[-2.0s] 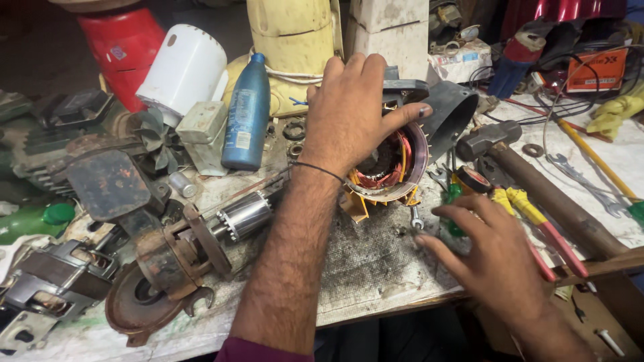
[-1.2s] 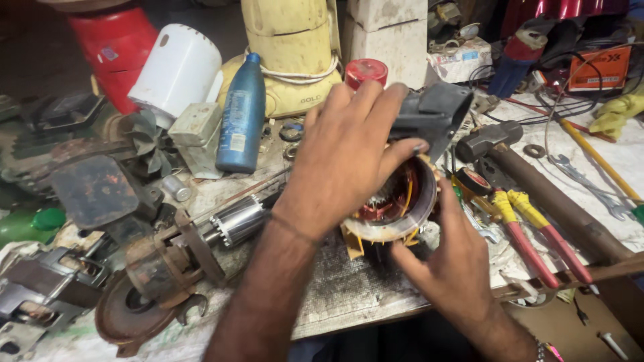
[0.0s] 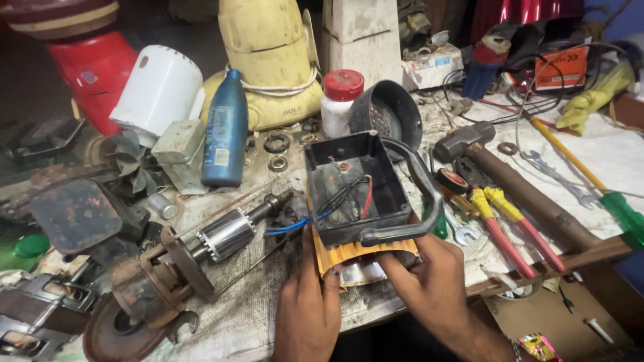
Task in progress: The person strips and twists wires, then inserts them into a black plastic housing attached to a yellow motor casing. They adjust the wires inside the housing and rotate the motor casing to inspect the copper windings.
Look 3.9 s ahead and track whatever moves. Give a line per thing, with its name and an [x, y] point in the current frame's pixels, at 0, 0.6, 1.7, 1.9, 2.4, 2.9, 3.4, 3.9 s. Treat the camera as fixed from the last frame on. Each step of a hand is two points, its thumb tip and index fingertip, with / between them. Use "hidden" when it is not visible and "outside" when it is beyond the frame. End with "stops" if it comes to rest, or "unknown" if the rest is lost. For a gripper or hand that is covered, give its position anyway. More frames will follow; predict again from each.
yellow motor casing with black terminal box: [360, 213] [364, 211] [355, 214] [355, 214] [344, 220] [346, 219] [365, 213] [357, 213]
round black fan cover: [386, 118] [386, 118] [386, 118] [386, 118] [471, 81] [360, 63] [350, 69] [350, 69]
hammer with brown handle: [511, 184] [511, 184] [511, 184] [511, 184] [511, 184] [511, 180] [511, 178] [530, 175]
left hand: [333, 270]/[307, 224] [357, 281]/[310, 231] [332, 281]/[299, 227] [329, 282]/[294, 224] [321, 281]/[292, 224] [322, 283]/[292, 224] [340, 282]/[305, 222] [337, 280]/[300, 228]
right hand: [384, 252]/[386, 227] [389, 247]/[394, 222] [391, 272]/[386, 232] [421, 194]/[410, 184] [477, 98]/[472, 85] [381, 80]/[371, 71] [470, 158]/[479, 144] [507, 149]/[511, 121]

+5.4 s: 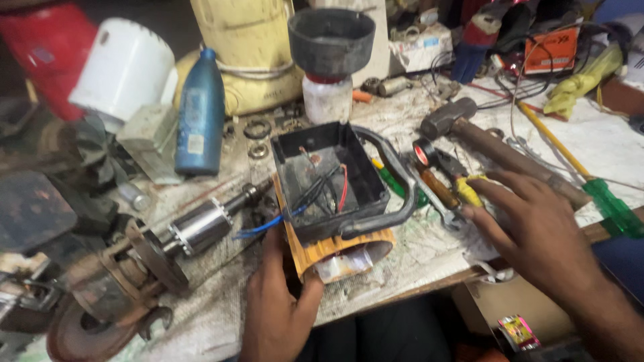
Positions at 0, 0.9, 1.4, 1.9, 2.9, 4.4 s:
yellow motor casing with black terminal box: [332, 205] [327, 196] [304, 196] [299, 199] [340, 200] [335, 179]
cardboard-lined drawer: [513, 307] [550, 300] [536, 266] stops
dark drawer full of tools: hidden hidden [519, 319] [533, 319] stops
left hand: [312, 273]/[279, 217] [314, 263]/[272, 204] [292, 268]/[258, 211] [291, 266]/[266, 213] [339, 261]/[262, 162] [316, 193]/[287, 144]
right hand: [465, 214]/[474, 183] [541, 352]/[596, 323] [519, 281]/[538, 267] [463, 318]/[462, 315] [558, 320]/[566, 296] [365, 252]/[352, 208]

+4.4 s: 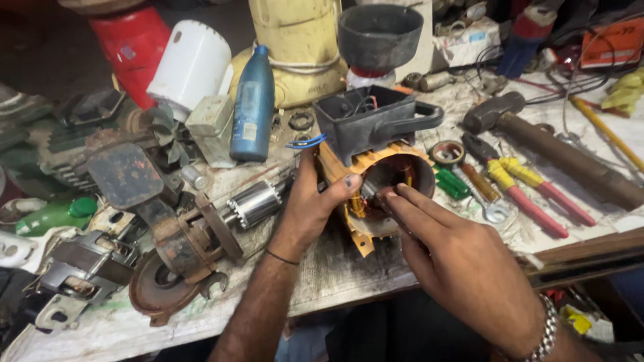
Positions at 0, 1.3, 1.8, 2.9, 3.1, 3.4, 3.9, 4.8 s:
yellow motor casing with black terminal box: [374, 169] [385, 194] [394, 188] [385, 184] [374, 185] [380, 194] [402, 189] [374, 193]
reddish-brown sandpaper piece: [386, 196] hidden [436, 262] [471, 220] [463, 175] [438, 139] [468, 142] [420, 273]
left hand: [357, 180]/[328, 135] [361, 249]/[328, 152] [383, 250]/[336, 148] [390, 209]/[361, 182] [413, 247]/[359, 191] [467, 251]/[410, 190] [422, 290]/[388, 263] [371, 244]/[340, 145]
right hand: [403, 239]/[391, 196] [407, 279]/[438, 273] [406, 276]/[419, 219] [445, 174]/[451, 197] [426, 124]/[432, 159] [403, 96]/[410, 141] [458, 98]/[454, 120] [427, 293]/[439, 282]

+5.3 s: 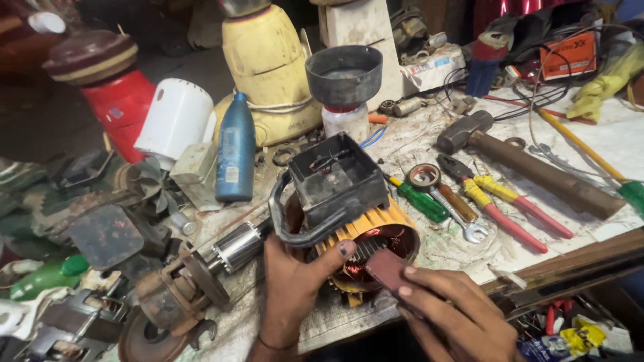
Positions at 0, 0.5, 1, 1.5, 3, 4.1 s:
yellow motor casing with black terminal box: [352, 216] [364, 208] [365, 209] [366, 209] [371, 209] [364, 208]
left hand: [351, 246]/[318, 195] [366, 233]/[347, 213] [366, 235]/[346, 212] [365, 235]/[346, 210] [367, 237]/[348, 216] [360, 235]/[344, 217]
right hand: [402, 306]/[407, 287] [428, 281]/[397, 242] [405, 265]/[376, 236] [427, 280]/[388, 246] [419, 280]/[386, 248] [406, 271]/[369, 248]

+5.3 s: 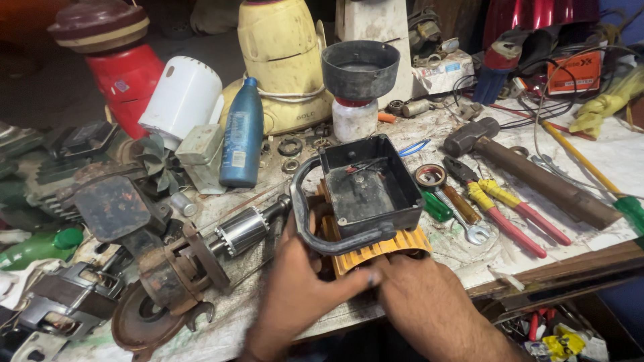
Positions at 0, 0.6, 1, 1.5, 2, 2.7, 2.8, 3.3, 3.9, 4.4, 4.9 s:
yellow motor casing with black terminal box: [372, 211] [370, 207] [364, 200] [362, 199] [367, 197] stops
left hand: [375, 273]/[347, 218] [357, 247]/[342, 223] [349, 230]/[340, 215] [349, 227]/[337, 201] [357, 227]/[347, 219] [358, 226]/[342, 208] [358, 225]/[341, 202] [361, 226]/[345, 206] [358, 227]/[346, 208] [355, 227]/[340, 200] [355, 225]/[333, 194]
right hand: [392, 289]/[388, 273] [395, 287]/[378, 248] [382, 280]/[371, 238] [370, 258]/[367, 244] [375, 246]/[382, 244] [406, 259]/[388, 247] [402, 253]/[385, 240] [404, 259]/[386, 243] [388, 242]/[385, 230] [380, 232]/[376, 240] [376, 235]/[368, 243]

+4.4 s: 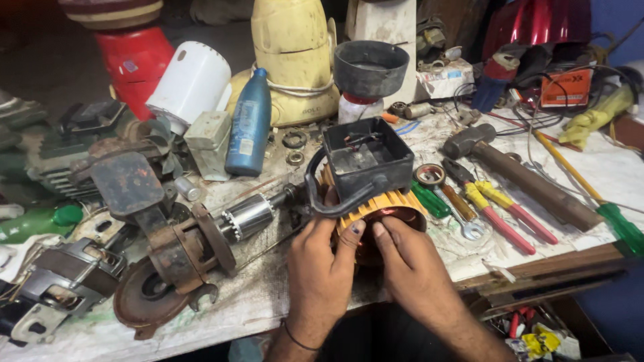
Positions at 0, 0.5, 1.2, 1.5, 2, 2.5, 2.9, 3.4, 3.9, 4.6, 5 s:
right hand: [380, 227]/[375, 235] [375, 230]/[366, 238] [366, 233]/[358, 240] [366, 235]/[369, 242] [377, 245]/[380, 242] [379, 247]/[381, 246] [394, 260]/[384, 234] [407, 253]/[405, 246] [413, 256]/[411, 248] [411, 259]/[404, 241] [396, 264]/[389, 243]

